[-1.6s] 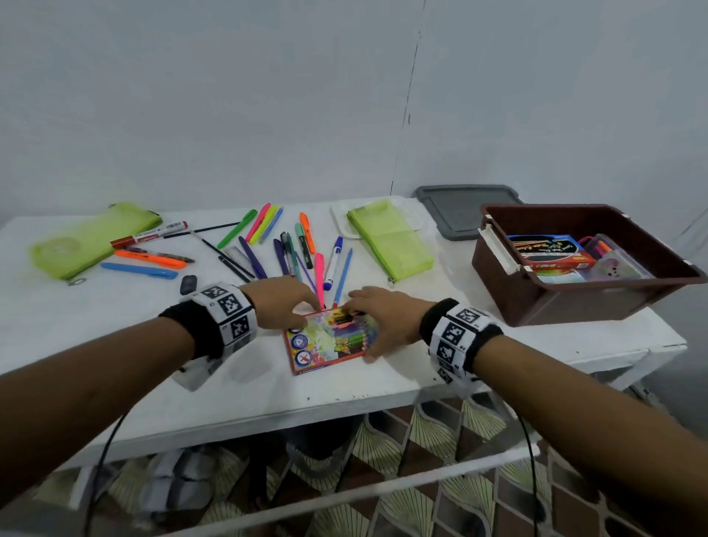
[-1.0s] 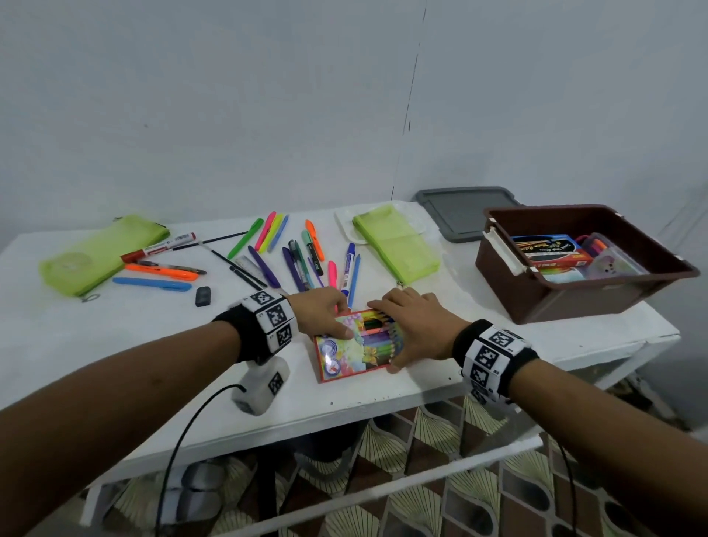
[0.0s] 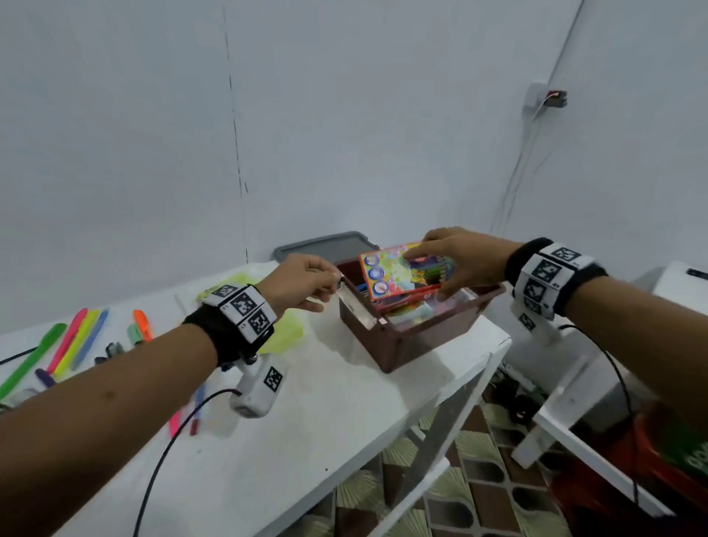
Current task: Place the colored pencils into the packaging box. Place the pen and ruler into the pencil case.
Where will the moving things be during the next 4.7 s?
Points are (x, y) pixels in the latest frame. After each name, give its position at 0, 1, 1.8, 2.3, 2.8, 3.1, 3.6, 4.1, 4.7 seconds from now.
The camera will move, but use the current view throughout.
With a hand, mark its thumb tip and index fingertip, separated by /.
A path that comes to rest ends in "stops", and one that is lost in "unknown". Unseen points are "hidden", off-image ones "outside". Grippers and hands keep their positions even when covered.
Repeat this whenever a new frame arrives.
colored pencil box: (403, 272) (418, 312) (413, 316) (415, 310) stops
left hand: (338, 278)/(339, 279) (347, 277)/(354, 268) (349, 278)/(352, 269) (348, 280)/(350, 269) (348, 275)/(350, 269) (331, 268)/(329, 265) (187, 310)/(191, 313) (128, 379)/(130, 360) (145, 374)/(142, 356)
right hand: (434, 299)/(404, 256) (416, 303)/(397, 305) (422, 303)/(421, 303) (398, 306)/(374, 305) (388, 300)/(374, 298) (377, 286)/(372, 289) (265, 249)/(266, 249) (222, 311)/(231, 305) (247, 329)/(250, 330)

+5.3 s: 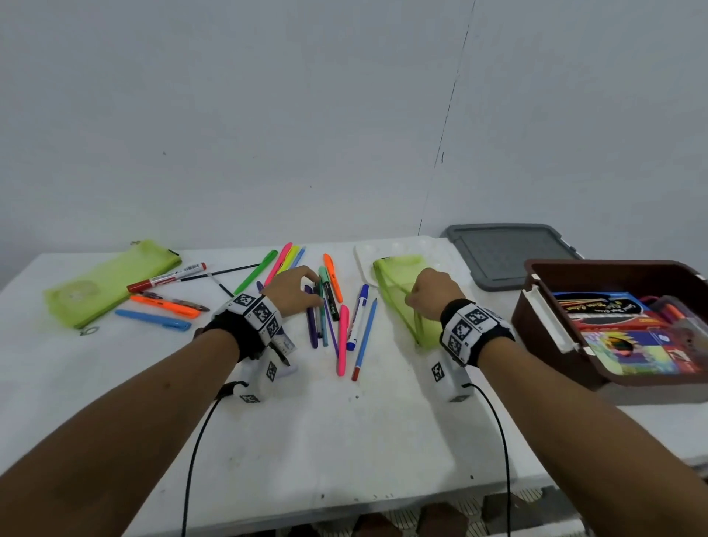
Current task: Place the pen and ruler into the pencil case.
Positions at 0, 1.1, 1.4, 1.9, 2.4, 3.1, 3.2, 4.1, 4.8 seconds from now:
green mesh pencil case: (406, 295) (291, 292) (284, 311) (260, 312) (258, 310) (251, 308) (251, 310) (223, 302) (196, 283)
pink highlighter: (342, 340) (342, 340) (342, 340) (342, 340) (342, 340) (343, 357) (345, 358) (326, 261) (277, 244)
orange highlighter: (333, 278) (333, 278) (333, 278) (333, 278) (333, 278) (333, 278) (333, 278) (334, 287) (278, 250)
left hand: (322, 299)/(318, 283) (231, 259)/(262, 250) (257, 274)/(278, 272) (245, 285)/(248, 271) (247, 287)/(260, 269) (238, 285)/(244, 265) (235, 285)/(241, 264) (190, 282)/(195, 259) (156, 259)/(169, 238)
right hand: (412, 299)/(420, 300) (322, 300)/(326, 297) (345, 304)/(346, 314) (345, 321)/(352, 325) (339, 306)/(345, 313) (323, 319)/(347, 303) (330, 324)/(349, 307) (322, 257)/(336, 270) (273, 259)/(278, 256)

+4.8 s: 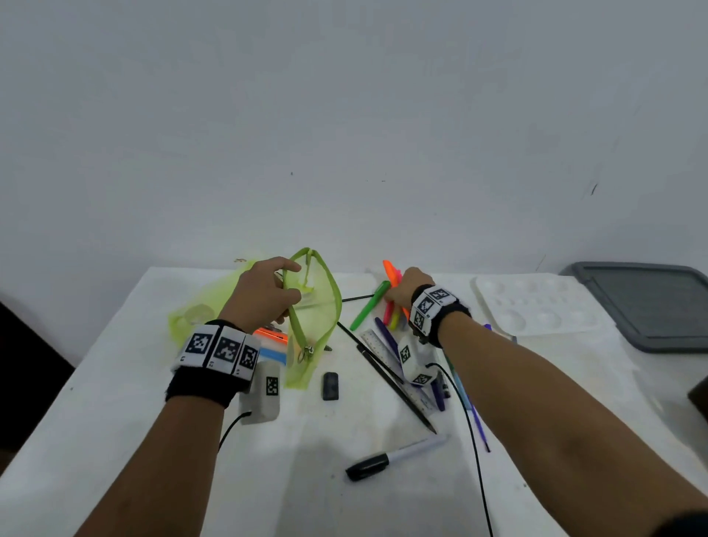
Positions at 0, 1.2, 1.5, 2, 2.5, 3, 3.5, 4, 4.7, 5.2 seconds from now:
green mesh pencil case: (311, 314) (306, 317) (327, 328) (338, 348) (341, 340) (333, 335) (337, 339) (341, 340) (332, 330) (275, 313)
pink highlighter: (397, 277) (399, 294) (393, 297) hidden hidden hidden hidden hidden (326, 320) (326, 320)
orange highlighter: (395, 282) (390, 285) (405, 293) (374, 313) hidden hidden hidden hidden hidden hidden
pink highlighter: (388, 311) (388, 311) (388, 311) (388, 311) (388, 311) (390, 302) (371, 290) (354, 302) (332, 319) (332, 319)
yellow highlighter: (395, 318) (395, 318) (395, 318) (395, 318) (395, 318) (395, 318) (395, 318) (395, 318) (373, 300) (357, 286)
green highlighter: (371, 304) (371, 304) (371, 304) (371, 304) (371, 304) (371, 304) (371, 304) (371, 304) (361, 302) (353, 301)
left hand: (289, 295)/(301, 270) (286, 295)/(298, 275) (324, 299)/(334, 278) (349, 305)/(355, 271) (340, 310)/(347, 275) (327, 308)/(334, 275) (332, 308)/(339, 274) (337, 312)/(344, 276) (317, 309)/(315, 266) (253, 283)/(263, 261)
right hand: (392, 293)/(399, 291) (392, 306)/(399, 300) (395, 290)/(406, 295) (357, 317)/(358, 317) (410, 282)/(408, 285) (378, 305)/(390, 305) (369, 292)/(369, 300) (384, 304)/(386, 309) (359, 294)/(370, 296) (350, 291)/(360, 298)

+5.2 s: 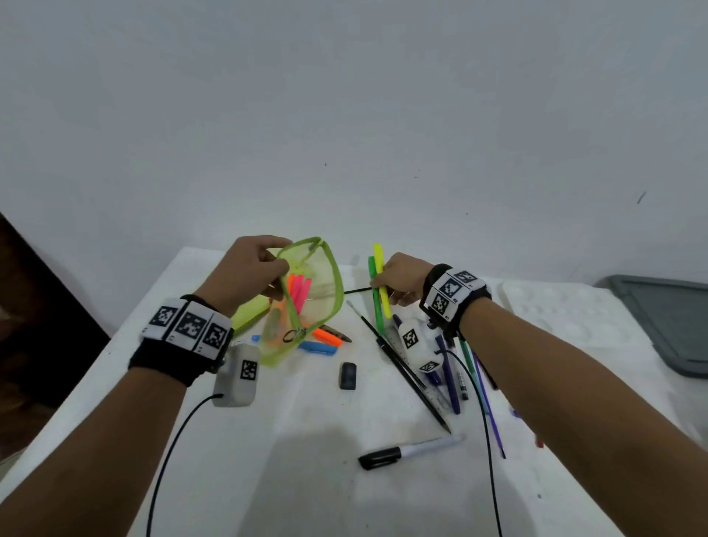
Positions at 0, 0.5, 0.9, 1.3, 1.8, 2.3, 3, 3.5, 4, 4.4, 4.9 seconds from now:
green mesh pencil case: (301, 299) (249, 327) (254, 333) (264, 347) (257, 354) (263, 355) (271, 347) (320, 342) (344, 348) (341, 352) (334, 358)
yellow highlighter: (382, 280) (238, 332) (239, 328) (243, 332) (226, 355) hidden hidden hidden hidden hidden hidden
green highlighter: (376, 295) (314, 350) (309, 330) (291, 338) hidden hidden hidden hidden hidden hidden hidden
orange highlighter: (324, 337) (316, 333) (310, 330) (288, 324) hidden hidden hidden hidden hidden hidden hidden
blue highlighter: (310, 345) (310, 345) (310, 345) (310, 345) (310, 345) (311, 346) (312, 346) (405, 334) (421, 343) (421, 340) (384, 355)
purple highlighter: (408, 343) (408, 343) (408, 343) (408, 343) (408, 343) (408, 343) (408, 343) (408, 343) (415, 336) (420, 331) (375, 357)
left hand: (282, 268)/(293, 248) (230, 298)/(240, 279) (246, 303)/(253, 282) (272, 303)/(273, 281) (270, 312)/(276, 286) (278, 314)/(285, 287) (273, 313)/(283, 287) (327, 304)/(336, 279) (355, 313)/(363, 285) (353, 317)/(362, 288) (345, 322)/(357, 293)
right hand: (374, 285)/(384, 292) (301, 324)/(317, 321) (318, 322)/(329, 314) (292, 326)/(298, 325) (287, 321)/(271, 316) (294, 341)/(276, 345) (314, 357)/(319, 347) (419, 350)/(434, 359) (431, 367)/(432, 375) (426, 362)/(440, 354) (385, 374)/(396, 389)

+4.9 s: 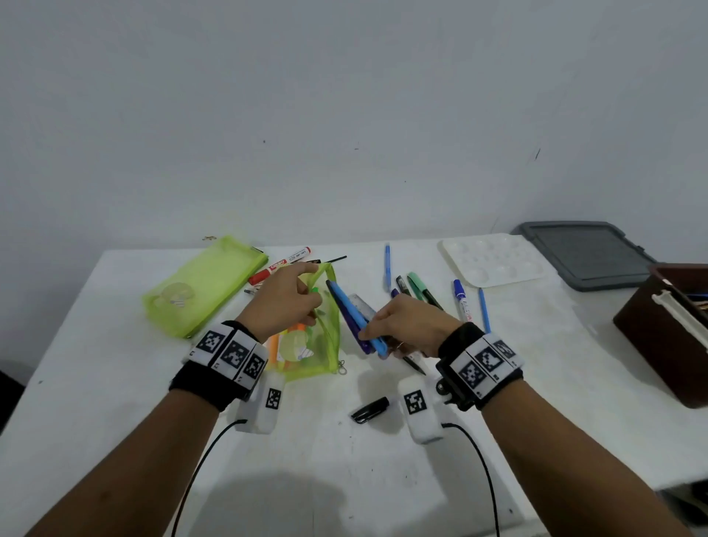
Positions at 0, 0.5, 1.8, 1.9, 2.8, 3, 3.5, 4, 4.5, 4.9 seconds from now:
green mesh pencil case: (309, 332) (310, 344) (315, 343) (318, 341) (353, 320) (351, 322) (348, 323) (343, 328) (352, 333) (350, 333)
blue highlighter: (358, 318) (335, 324) (334, 333) (334, 333) (387, 325) (391, 322) (393, 314) (376, 313) (370, 326) (370, 326)
purple highlighter: (351, 321) hidden hidden hidden (361, 305) stops
purple highlighter: (399, 301) (399, 301) (397, 317) (380, 316) hidden hidden hidden hidden hidden hidden
left hand: (315, 295)/(320, 266) (322, 303)/(331, 275) (329, 310)/(334, 282) (334, 304)/(339, 278) (344, 283)/(353, 271) (340, 286)/(348, 274) (340, 293)/(347, 279) (345, 299)/(350, 281) (362, 308)/(364, 288) (359, 306)/(361, 287)
right hand: (362, 335)/(374, 346) (325, 320)/(326, 336) (397, 317)/(406, 323) (382, 315)/(386, 324) (404, 308)/(398, 313) (384, 330)/(394, 339) (381, 310)/(383, 317) (364, 305)/(371, 320) (376, 331)/(393, 346) (368, 332)/(381, 342)

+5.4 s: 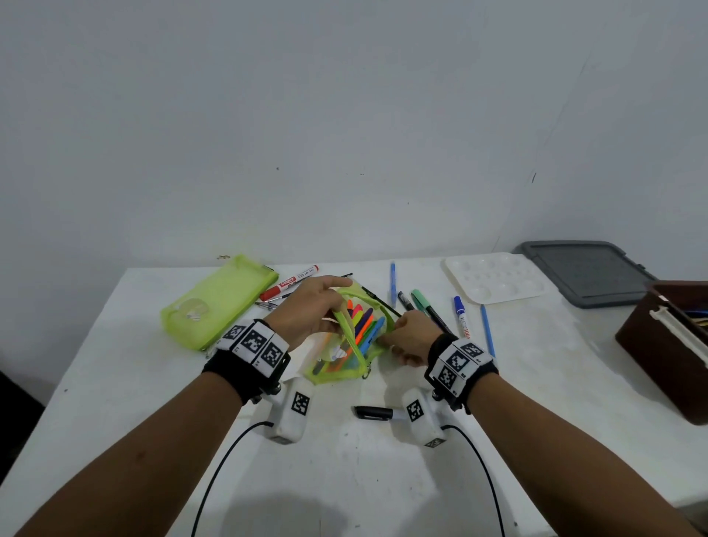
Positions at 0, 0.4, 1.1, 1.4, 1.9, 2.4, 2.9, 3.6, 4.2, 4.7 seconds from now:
green mesh pencil case: (348, 335) (361, 332) (408, 324) (412, 331) (400, 319) (383, 312) (391, 313) (400, 322) (376, 307) (270, 312)
blue and white marker: (461, 317) (461, 317) (461, 317) (461, 317) (488, 317) (468, 301) (446, 283) (403, 287) (381, 290) (381, 290)
left hand: (339, 305)/(352, 285) (340, 303)/(355, 286) (387, 295)/(397, 269) (398, 299)/(407, 284) (377, 286)/(385, 275) (365, 275)/(368, 261) (382, 281)/(384, 263) (400, 289)/(400, 264) (358, 269)/(354, 243) (249, 282)/(248, 251)
right hand: (376, 344)/(390, 346) (401, 324)/(398, 330) (440, 296)/(437, 299) (475, 313)/(471, 319) (459, 322)/(471, 325) (442, 306)/(453, 305) (427, 292)/(439, 293) (394, 305)/(400, 310) (395, 297)/(392, 298) (337, 273)/(335, 277)

